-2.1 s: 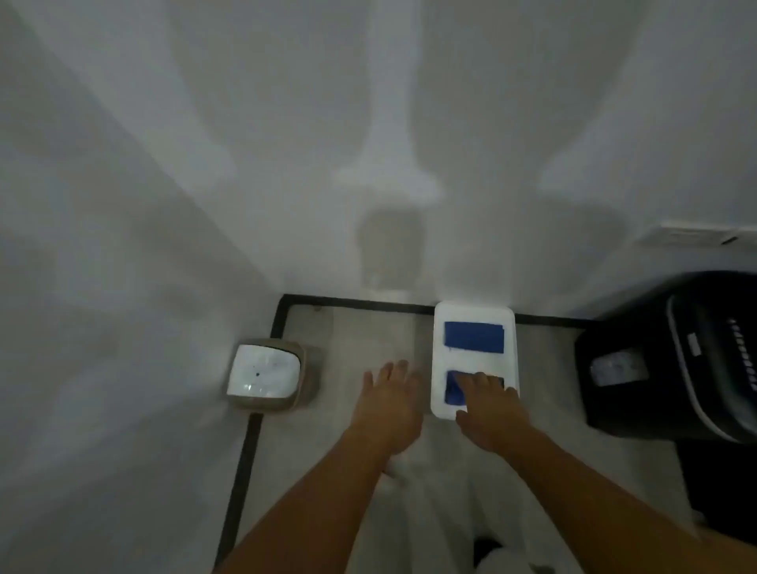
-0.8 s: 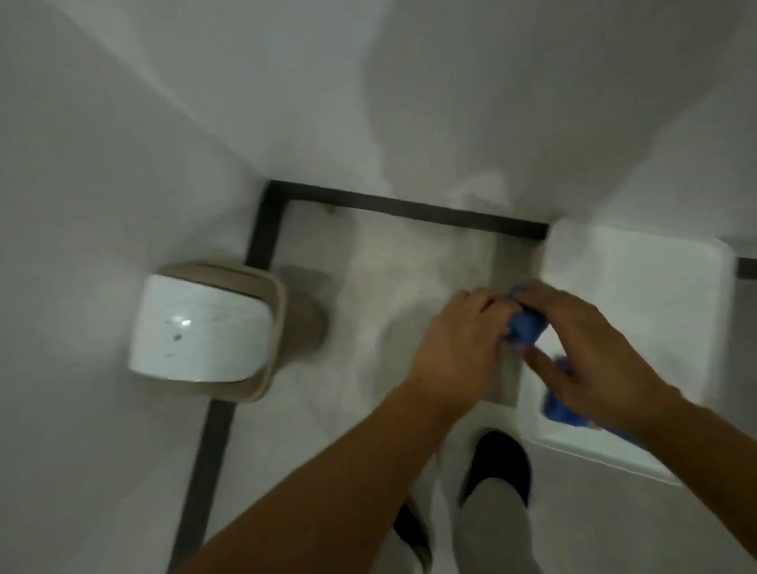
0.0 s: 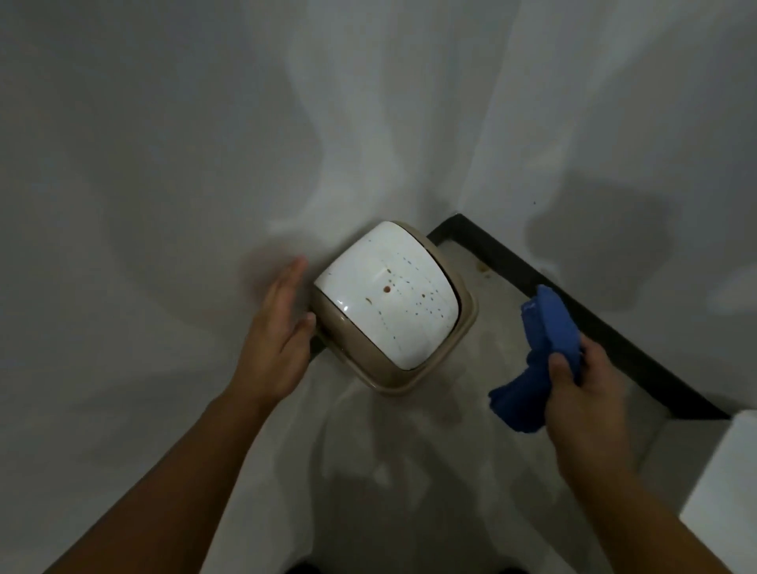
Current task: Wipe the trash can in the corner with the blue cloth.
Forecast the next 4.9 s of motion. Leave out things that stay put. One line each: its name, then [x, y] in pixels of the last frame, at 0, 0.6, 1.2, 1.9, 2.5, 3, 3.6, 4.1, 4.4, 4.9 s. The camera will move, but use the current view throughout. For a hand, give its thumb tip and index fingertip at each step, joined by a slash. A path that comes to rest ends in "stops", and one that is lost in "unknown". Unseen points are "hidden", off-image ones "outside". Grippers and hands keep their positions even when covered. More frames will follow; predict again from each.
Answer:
blue folded cloth: [544, 359] [456, 322] [454, 312] [416, 349] [433, 293] [408, 273] [368, 267] [337, 268] [406, 263] [404, 291]
small beige trash can with white lid: [393, 305] [387, 308] [400, 304] [391, 307] [398, 303] [397, 305] [399, 308] [403, 319] [411, 329] [412, 329]
left hand: [305, 315]/[298, 263] [331, 336]/[324, 271] [355, 347]/[338, 273] [332, 316]/[332, 265] [326, 315]/[336, 265] [318, 317]/[337, 266] [317, 315]/[333, 270] [319, 317]/[336, 269] [327, 318]/[351, 270] [336, 317]/[354, 271]
right hand: [556, 349]/[563, 321] [449, 347]/[469, 313] [445, 345]/[459, 313] [401, 377]/[415, 342] [415, 325]/[440, 281] [399, 312]/[400, 259] [373, 306]/[344, 260] [358, 270]/[350, 263] [411, 264]/[400, 244] [408, 321]/[402, 280]

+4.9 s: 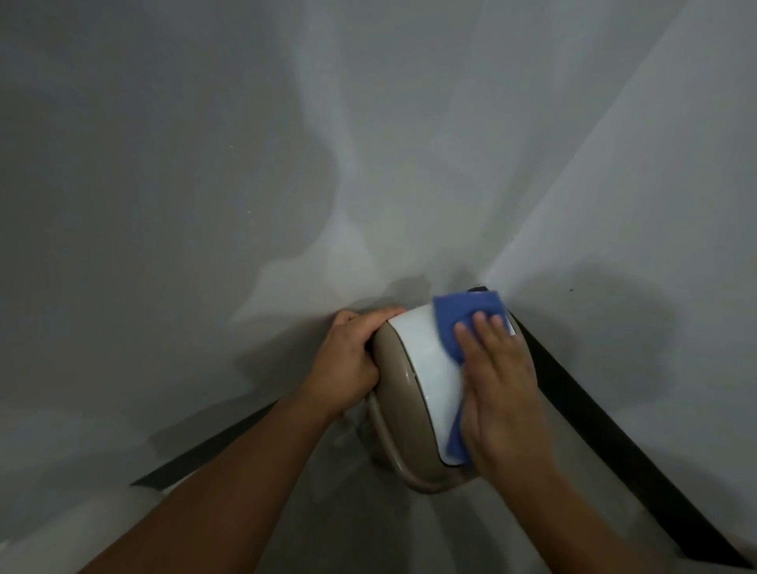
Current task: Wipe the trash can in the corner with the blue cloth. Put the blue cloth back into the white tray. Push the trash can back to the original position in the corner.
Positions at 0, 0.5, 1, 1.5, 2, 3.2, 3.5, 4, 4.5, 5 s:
blue folded cloth: [467, 337] [494, 381] [460, 425] [521, 435] [492, 464] [594, 462] outside outside outside hidden
small beige trash can with white lid: [440, 388] [444, 380] [446, 373] [445, 369] [447, 369] [448, 369] [448, 369] [448, 369] [448, 369] [452, 377]
left hand: [367, 354]/[399, 309] [362, 357]/[394, 310] [369, 356]/[396, 312] [368, 351]/[395, 309] [368, 348]/[393, 307] [578, 495]/[542, 464] [729, 485]/[690, 433] outside outside/[737, 528] [379, 405]/[345, 371]
right hand: [464, 373]/[463, 326] [451, 414]/[468, 367] [419, 513]/[434, 427] [456, 505]/[503, 425] [436, 491]/[470, 443] [545, 492]/[534, 416] outside outside [727, 452]/[722, 421] [524, 361]/[512, 326]

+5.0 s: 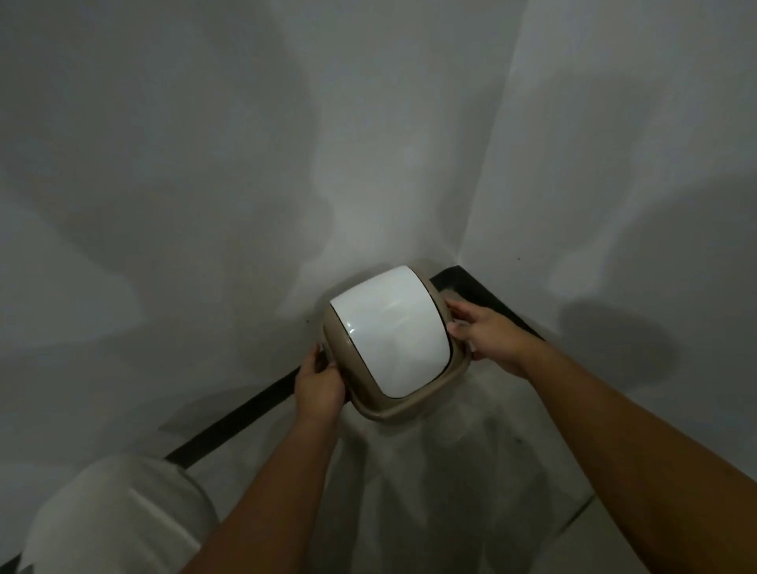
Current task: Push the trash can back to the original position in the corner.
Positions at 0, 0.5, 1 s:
small beige trash can with white lid: [394, 341] [366, 343] [364, 343]
left hand: [340, 367]/[317, 346] [318, 388]/[303, 351] [312, 377]/[288, 350]
right hand: [447, 322]/[441, 296] [421, 323]/[412, 296] [418, 322]/[415, 292]

